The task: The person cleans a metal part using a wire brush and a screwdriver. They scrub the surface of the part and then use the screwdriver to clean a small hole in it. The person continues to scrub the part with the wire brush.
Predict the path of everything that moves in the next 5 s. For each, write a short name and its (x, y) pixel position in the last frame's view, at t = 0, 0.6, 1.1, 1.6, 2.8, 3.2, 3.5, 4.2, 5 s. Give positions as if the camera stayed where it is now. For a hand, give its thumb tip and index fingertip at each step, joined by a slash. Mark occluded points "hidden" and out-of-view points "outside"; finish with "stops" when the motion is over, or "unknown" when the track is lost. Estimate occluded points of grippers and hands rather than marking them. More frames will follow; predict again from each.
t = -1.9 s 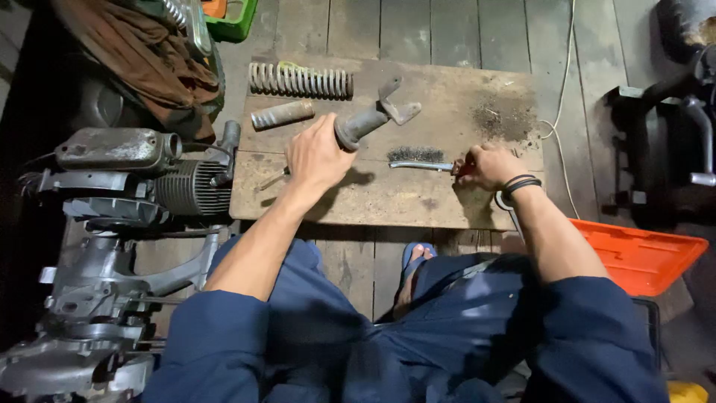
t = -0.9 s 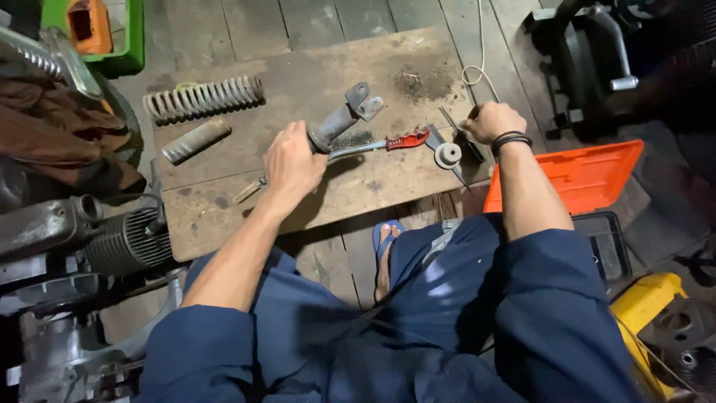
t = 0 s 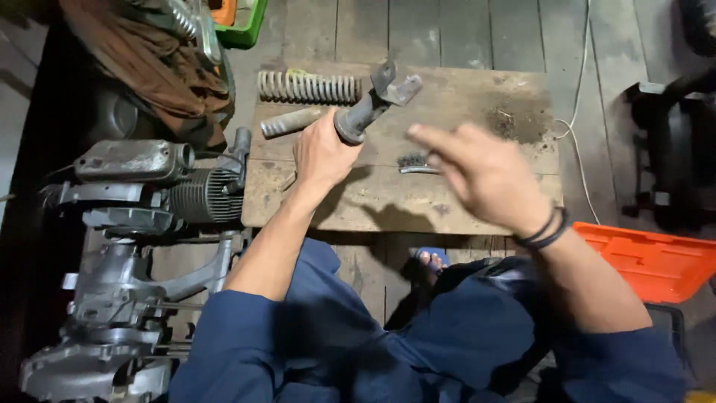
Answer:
thin metal screwdriver: (412, 135) (364, 143) (365, 140) (400, 126) (390, 144) (388, 145) (387, 147) (396, 131) (395, 133)
left hand: (360, 136)/(350, 120) (340, 139)/(333, 127) (336, 146)/(325, 121) (359, 143)/(343, 122) (368, 141)/(349, 129) (365, 139)/(348, 125) (358, 142)/(343, 128) (360, 134)/(345, 123) (367, 136)/(356, 127)
right hand: (433, 157)/(417, 132) (389, 164)/(372, 146) (391, 167)/(372, 144) (417, 150)/(404, 126) (416, 160)/(398, 146) (409, 165)/(394, 148) (407, 165)/(393, 150) (410, 150)/(398, 126) (416, 148)/(401, 132)

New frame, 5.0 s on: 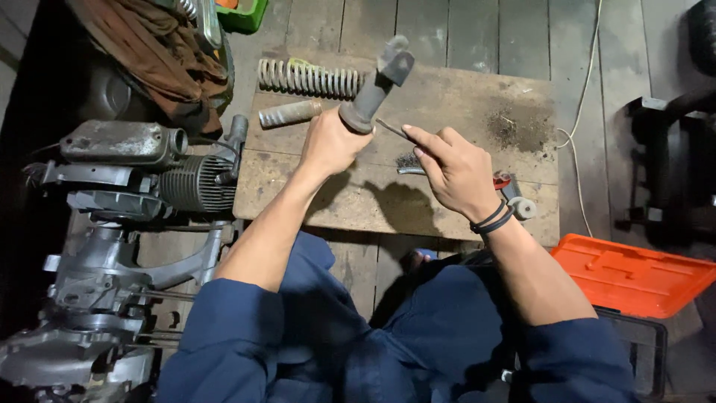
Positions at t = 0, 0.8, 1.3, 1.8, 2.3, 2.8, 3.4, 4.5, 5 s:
grey metal shock absorber body with forked end: (362, 110) (363, 114) (366, 111) (367, 109) (367, 108) (384, 114) (371, 107) (390, 126) (381, 112)
left hand: (371, 134)/(360, 125) (364, 136)/(355, 128) (366, 139)/(355, 131) (369, 133)/(349, 116) (362, 143)/(343, 110) (375, 144)/(361, 117) (376, 128)/(364, 122) (384, 146)/(376, 139) (378, 134)/(367, 122)
right hand: (421, 151)/(406, 133) (413, 162)/(395, 139) (405, 163)/(395, 141) (404, 161)/(396, 137) (407, 160)/(394, 135) (400, 155)/(393, 125) (419, 161)/(403, 134) (413, 165)/(400, 137) (416, 168)/(401, 139)

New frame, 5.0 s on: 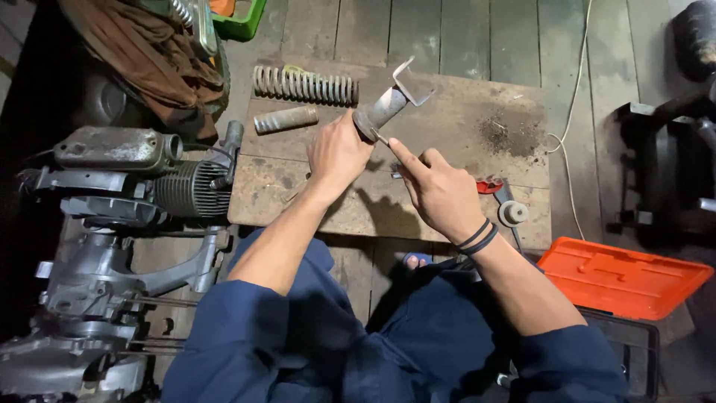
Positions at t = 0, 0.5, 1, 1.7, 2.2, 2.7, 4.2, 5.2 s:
grey metal shock absorber body with forked end: (373, 118) (372, 113) (390, 125) (358, 114) (376, 127) (363, 114) (369, 116) (372, 114)
thin metal screwdriver: (385, 141) (385, 138) (392, 134) (384, 140) (383, 143) (381, 140) (386, 143) (412, 132)
left hand: (369, 139)/(359, 127) (363, 142)/(349, 115) (373, 152)/(369, 130) (371, 139)/(356, 122) (377, 146)/(365, 133) (360, 132)/(351, 118) (357, 130)/(356, 106) (369, 126)/(359, 106)
right hand: (407, 172)/(392, 144) (409, 171)/(394, 140) (405, 164)/(395, 132) (408, 163)/(390, 138) (405, 169)/(387, 143) (403, 168)/(387, 141) (402, 171)/(391, 145) (419, 156)/(414, 126)

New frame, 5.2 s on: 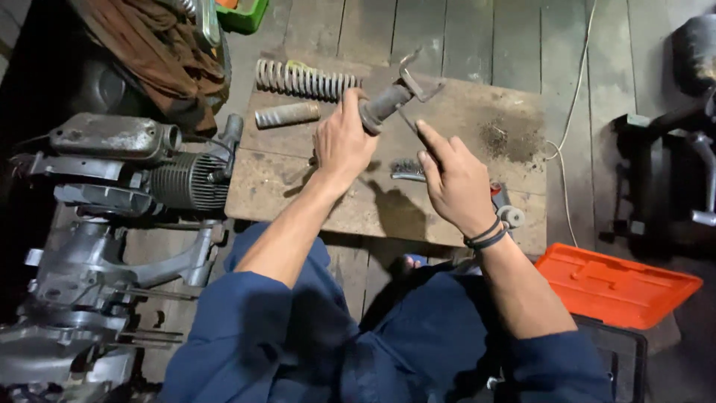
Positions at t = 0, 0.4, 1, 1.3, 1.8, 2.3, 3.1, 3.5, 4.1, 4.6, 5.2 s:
grey metal shock absorber body with forked end: (376, 112) (377, 114) (377, 115) (380, 113) (390, 120) (373, 123) (373, 131) (375, 129) (376, 123) (378, 124) (385, 131)
thin metal screwdriver: (415, 131) (393, 140) (389, 139) (391, 137) (395, 135) (387, 151) (386, 158) (384, 153) (384, 149) (389, 148) (394, 152)
left hand: (372, 124)/(363, 104) (378, 133)/(366, 105) (364, 133)/(362, 101) (361, 133)/(362, 96) (373, 133)/(375, 104) (376, 133)/(366, 107) (363, 140)/(362, 113) (355, 138)/(360, 110) (354, 142)/(362, 108) (358, 138)/(364, 108) (373, 152)/(378, 92)
right hand: (422, 156)/(417, 125) (412, 167)/(400, 144) (409, 170)/(395, 145) (408, 169)/(395, 142) (414, 169)/(400, 140) (413, 178)/(395, 154) (407, 181)/(390, 162) (401, 176)/(387, 158) (402, 175)/(388, 154) (407, 175)/(391, 155) (415, 180)/(401, 158)

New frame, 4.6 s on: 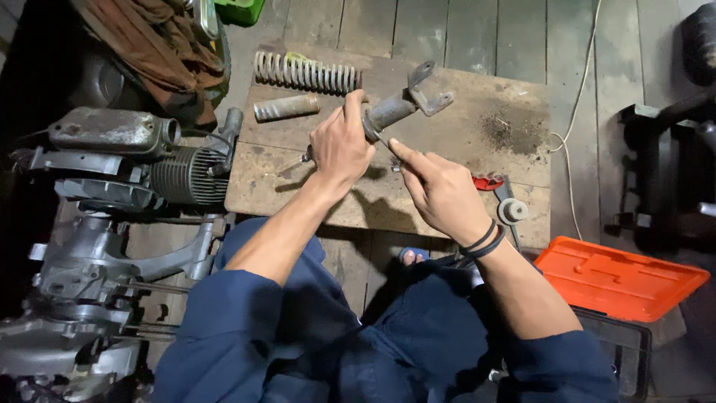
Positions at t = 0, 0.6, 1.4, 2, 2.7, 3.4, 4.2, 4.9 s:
grey metal shock absorber body with forked end: (377, 119) (383, 126) (384, 130) (387, 135) (376, 120) (377, 124) (379, 117) (378, 107)
thin metal screwdriver: (387, 143) (392, 147) (396, 153) (401, 161) (391, 150) (390, 151) (393, 147) (390, 139)
left hand: (357, 134)/(362, 103) (372, 147)/(377, 86) (389, 157)/(386, 130) (381, 152)/(387, 129) (365, 144)/(365, 112) (370, 148)/(367, 117) (362, 138)/(366, 105) (367, 137)/(360, 95)
right hand: (406, 170)/(390, 151) (414, 175)/(400, 154) (410, 169)/(402, 157) (412, 173)/(409, 168) (400, 165)/(394, 155) (399, 165)/(395, 157) (402, 162)/(403, 156) (395, 151)/(400, 150)

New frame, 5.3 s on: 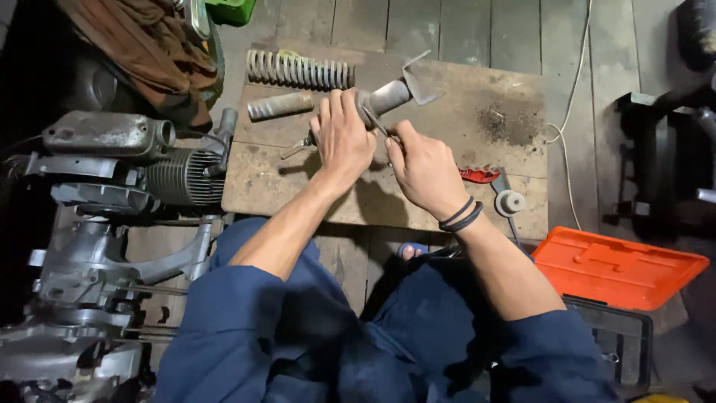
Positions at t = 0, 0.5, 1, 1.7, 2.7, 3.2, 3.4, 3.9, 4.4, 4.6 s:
grey metal shock absorber body with forked end: (374, 104) (362, 114) (379, 133) (364, 112) (357, 118) (357, 118) (357, 119) (354, 119) (355, 117) (361, 119)
thin metal screwdriver: (386, 132) (387, 144) (385, 149) (383, 146) (370, 144) (379, 124) (379, 121) (361, 143) (362, 137) (367, 138)
left hand: (367, 137)/(356, 100) (364, 134)/(357, 106) (376, 153)/(371, 129) (349, 137)/(344, 110) (339, 140)/(337, 114) (337, 139)/(334, 111) (337, 139)/(336, 113) (346, 136)/(340, 118) (343, 130)/(340, 108) (344, 133)/(346, 110)
right hand: (390, 143)/(396, 142) (399, 154)/(397, 149) (393, 156)/(390, 154) (390, 159)/(390, 153) (387, 166)/(375, 142) (394, 156)/(383, 126) (396, 155)/(385, 123) (383, 167)/(367, 149) (383, 164)/(369, 147) (388, 164)/(374, 147)

